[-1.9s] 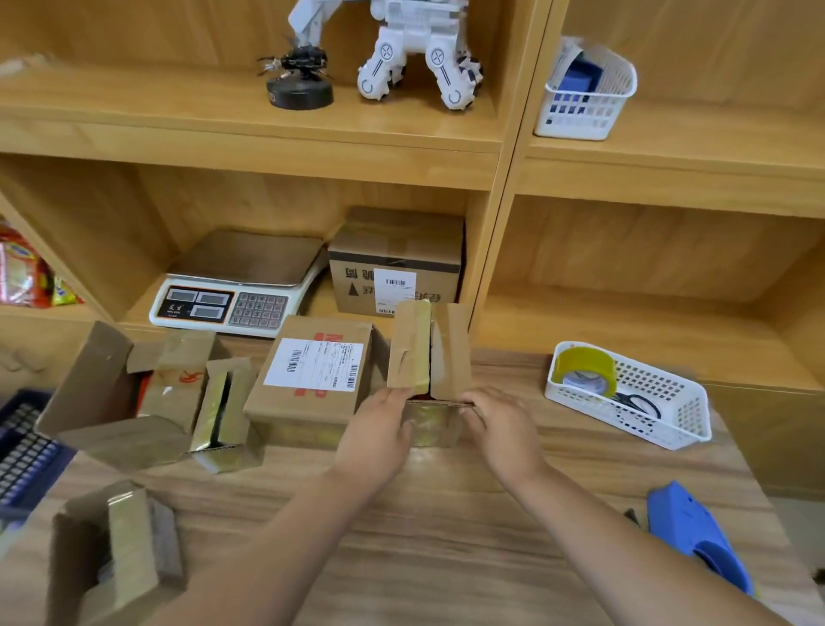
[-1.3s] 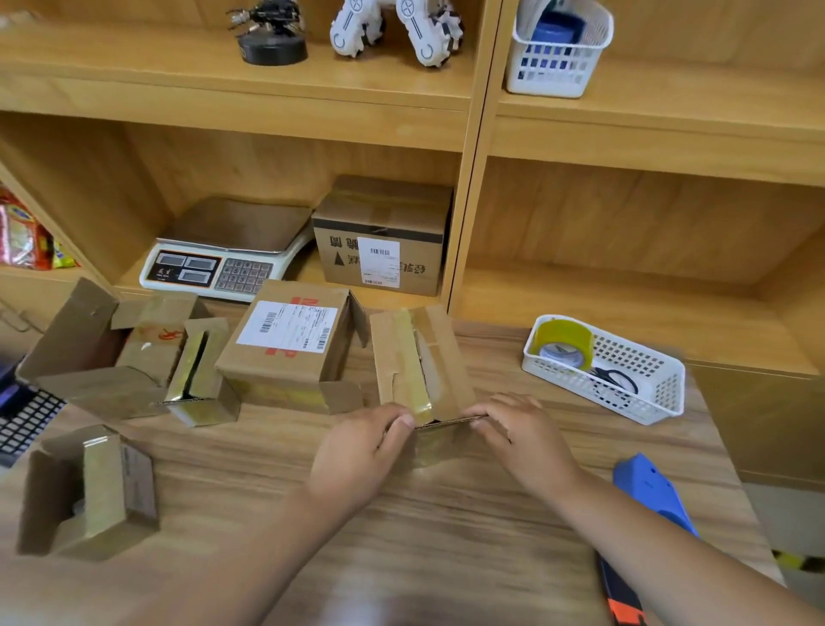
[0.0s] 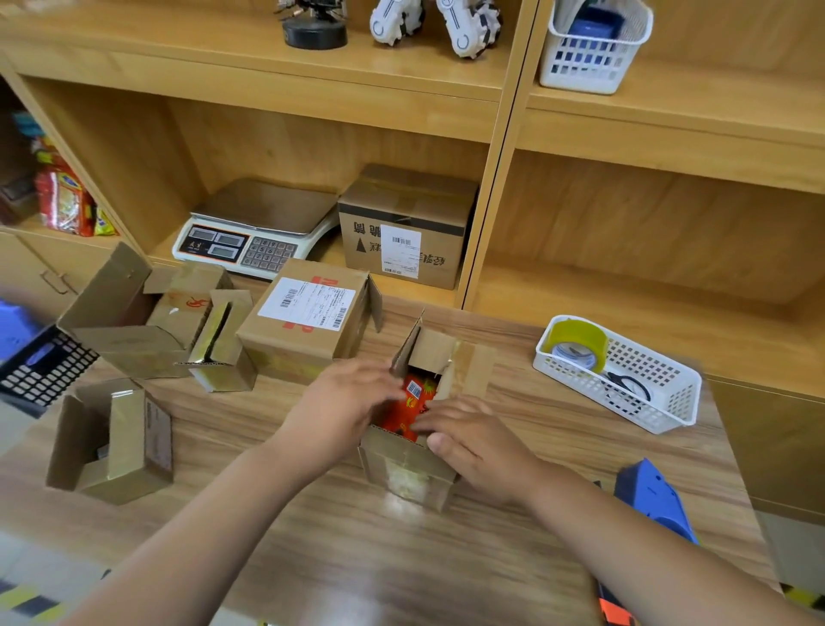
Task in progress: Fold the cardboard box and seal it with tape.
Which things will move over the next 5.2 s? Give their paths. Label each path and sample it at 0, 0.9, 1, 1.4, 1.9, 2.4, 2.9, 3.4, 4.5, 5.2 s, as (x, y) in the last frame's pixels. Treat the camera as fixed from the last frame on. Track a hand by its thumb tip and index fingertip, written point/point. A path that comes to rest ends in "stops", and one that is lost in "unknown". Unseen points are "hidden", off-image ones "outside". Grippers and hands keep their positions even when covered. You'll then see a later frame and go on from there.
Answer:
small cardboard box with red lettering: (423, 419) (454, 427) (459, 431) (452, 432) (450, 433) (456, 406) (448, 405) (454, 398) (410, 389) (430, 409)
left hand: (374, 404)/(405, 390) (423, 473)/(428, 418) (432, 478)/(439, 433) (413, 442)/(403, 430) (422, 429)/(408, 418) (436, 429)/(429, 391) (427, 455)/(390, 353) (440, 451)/(424, 405) (380, 500)/(404, 463) (414, 442)/(455, 373)
right hand: (427, 431)/(406, 425) (436, 460)/(453, 440) (434, 466)/(451, 435) (453, 497)/(445, 427) (471, 476)/(477, 441) (486, 460)/(495, 424) (473, 462)/(484, 412) (466, 460)/(470, 440) (486, 466)/(469, 430) (444, 469)/(496, 412)

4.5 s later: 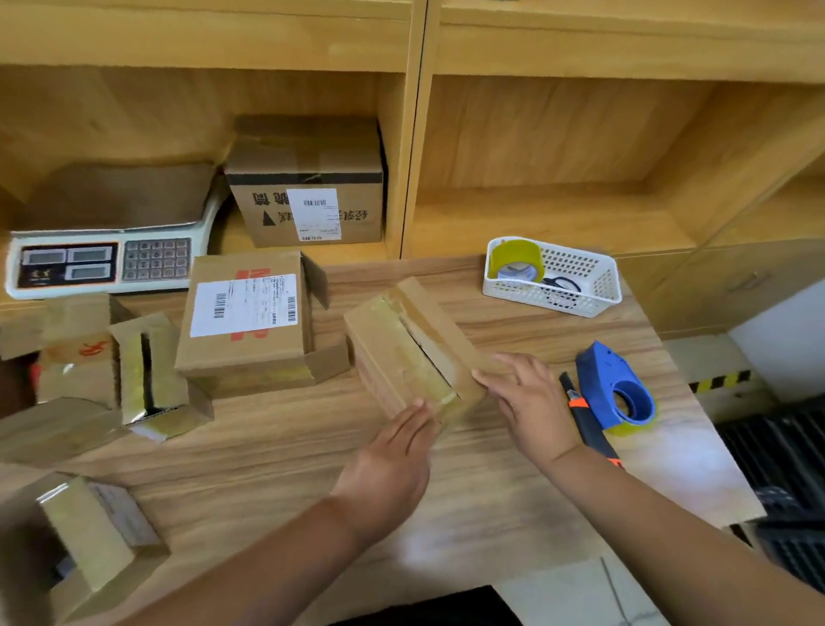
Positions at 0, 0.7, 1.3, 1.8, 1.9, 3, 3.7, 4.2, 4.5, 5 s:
small cardboard box with red lettering: (412, 358) (440, 370) (472, 366) (475, 362) (475, 364) (470, 381) stops
blue tape dispenser: (615, 387) (615, 387) (615, 387) (636, 374) (637, 376) (625, 359) (607, 374) (596, 371) (593, 369) (611, 372)
left hand: (423, 469)/(433, 427) (429, 403)/(450, 327) (494, 390)/(463, 332) (496, 389)/(467, 332) (496, 389)/(467, 332) (546, 345)/(588, 313) (542, 347)/(547, 333) (502, 324)/(513, 335) (493, 319)/(505, 331) (474, 295)/(480, 302)
right hand: (499, 398)/(477, 374) (469, 417)/(492, 348) (567, 383)/(570, 353) (602, 391)/(613, 354) (605, 391)/(621, 354) (653, 385)/(640, 360) (639, 396)/(624, 369) (574, 408)/(591, 331) (571, 405)/(588, 325) (591, 403)/(605, 325)

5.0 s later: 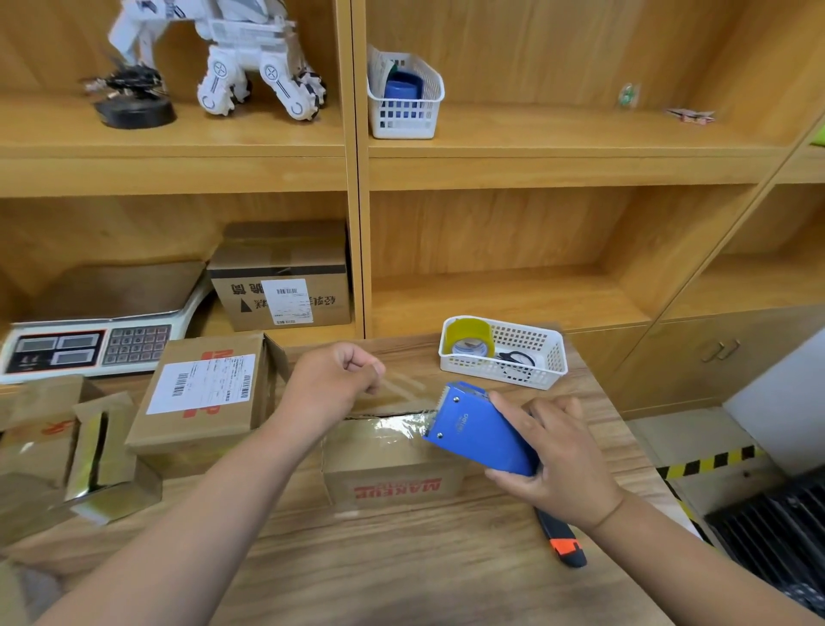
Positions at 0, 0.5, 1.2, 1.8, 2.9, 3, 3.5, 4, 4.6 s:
blue tape dispenser: (481, 430) (498, 432) (505, 430) (483, 383) (532, 401) (552, 410) (586, 437) (577, 440) (577, 440)
strip of clear tape: (407, 386) (419, 385) (418, 391) hidden hidden hidden hidden hidden (420, 436)
left hand: (378, 365)/(381, 371) (381, 361)/(383, 368) (388, 353)/(390, 363) (455, 388)/(456, 398) (499, 354)/(493, 364) (502, 359)/(496, 366) (499, 366)/(499, 365) (447, 384)/(457, 374) (390, 426)/(392, 441)
right hand: (486, 465)/(491, 389) (503, 469)/(509, 391) (512, 470)/(514, 397) (487, 427)/(508, 371) (545, 413)/(557, 369) (564, 429)/(569, 384) (546, 444)/(553, 412) (494, 397)/(499, 391) (452, 436)/(449, 430)

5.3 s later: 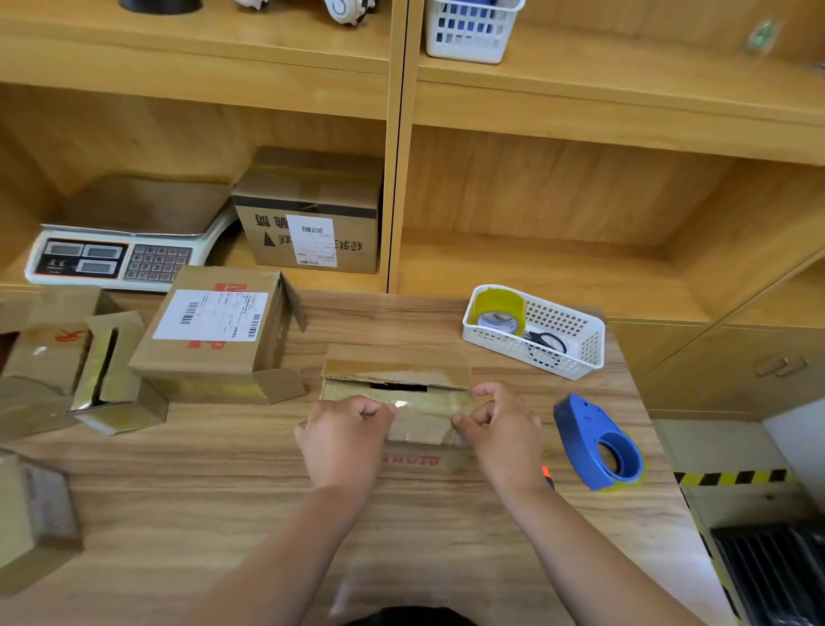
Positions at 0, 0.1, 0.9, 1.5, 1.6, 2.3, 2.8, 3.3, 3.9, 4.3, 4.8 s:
left hand: (389, 399)/(387, 423) (389, 399)/(388, 424) (388, 412)/(389, 428) (397, 425)/(387, 430) (397, 438)/(386, 428) (393, 499)/(424, 440) (368, 479)/(394, 424) (409, 429)/(414, 416) (422, 442)/(418, 424) (403, 455)/(414, 427) (407, 451)/(416, 424)
right hand: (452, 413)/(469, 390) (454, 412)/(468, 390) (454, 411)/(468, 385) (460, 437)/(474, 411) (461, 439)/(474, 413) (441, 426)/(462, 389) (441, 460)/(449, 421) (446, 421)/(446, 431) (431, 439)/(451, 440) (460, 457)/(448, 426) (455, 451)/(449, 430)

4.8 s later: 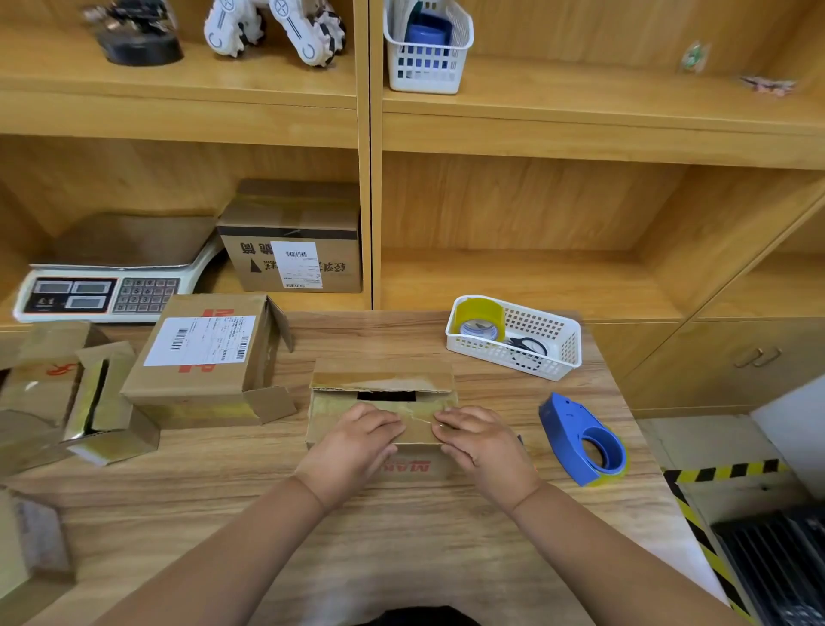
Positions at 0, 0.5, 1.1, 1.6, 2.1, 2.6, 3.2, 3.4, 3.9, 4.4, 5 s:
small cardboard box with red lettering: (383, 418) (389, 419) (389, 425) (390, 429) (388, 429) (386, 426) (388, 422) (387, 422) (383, 427) (380, 431) (379, 441)
blue tape dispenser: (581, 440) (581, 440) (581, 440) (581, 440) (581, 440) (581, 440) (581, 440) (581, 440) (581, 440) (581, 426) (560, 420)
strip of clear tape: (418, 421) (414, 416) (416, 420) (417, 424) (416, 426) (415, 431) (410, 438) stops
left hand: (394, 455)/(402, 427) (404, 440)/(396, 378) (409, 439)/(399, 420) (411, 441)/(400, 421) (407, 438)/(402, 427) (394, 462)/(403, 419) (395, 448)/(382, 376) (391, 447)/(380, 378) (396, 458)/(376, 390) (405, 464)/(369, 415) (389, 482)/(365, 430)
right hand: (441, 451)/(433, 431) (418, 449)/(426, 381) (415, 440)/(423, 417) (407, 440)/(427, 422) (421, 439)/(429, 418) (409, 463)/(429, 418) (427, 448)/(460, 387) (428, 449)/(460, 390) (512, 453)/(522, 425) (568, 450)/(582, 431) (577, 442)/(582, 416)

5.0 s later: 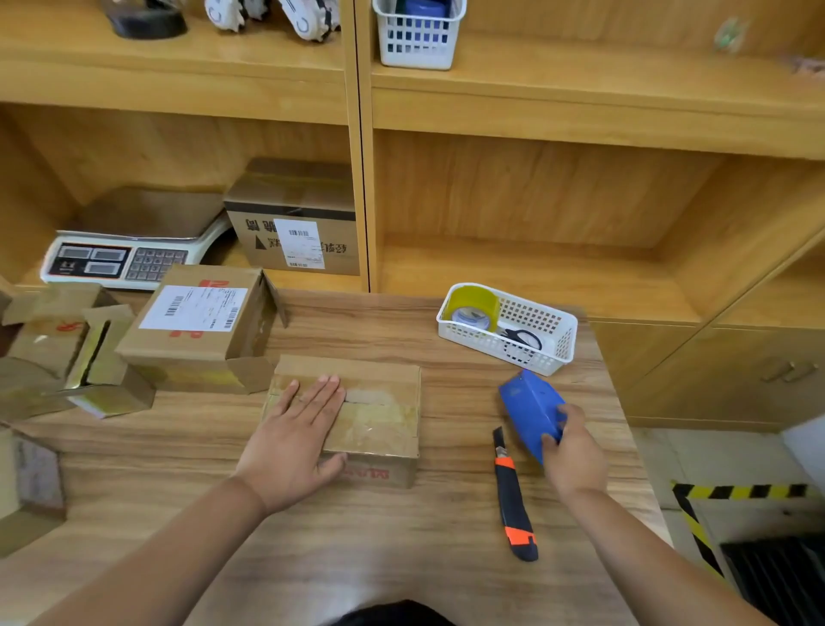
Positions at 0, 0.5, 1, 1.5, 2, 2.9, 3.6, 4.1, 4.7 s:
blue tape dispenser: (535, 413) (453, 374) (384, 366) (340, 367) (293, 367) (350, 372) (323, 372) (319, 371) (316, 372)
left hand: (343, 455)/(330, 404) (344, 363)/(347, 322) (293, 319)/(321, 319) (277, 327)/(293, 340) (269, 333)/(263, 341) (214, 353)/(206, 365) (232, 377)/(224, 390) (239, 388)/(232, 397) (266, 400)/(255, 411)
right hand: (550, 437)/(559, 412) (496, 372)/(486, 360) (439, 354)/(425, 347) (403, 346)/(388, 344) (313, 419)/(336, 346) (378, 415)/(379, 359) (352, 405)/(363, 365) (348, 405)/(357, 365) (345, 407)/(350, 361)

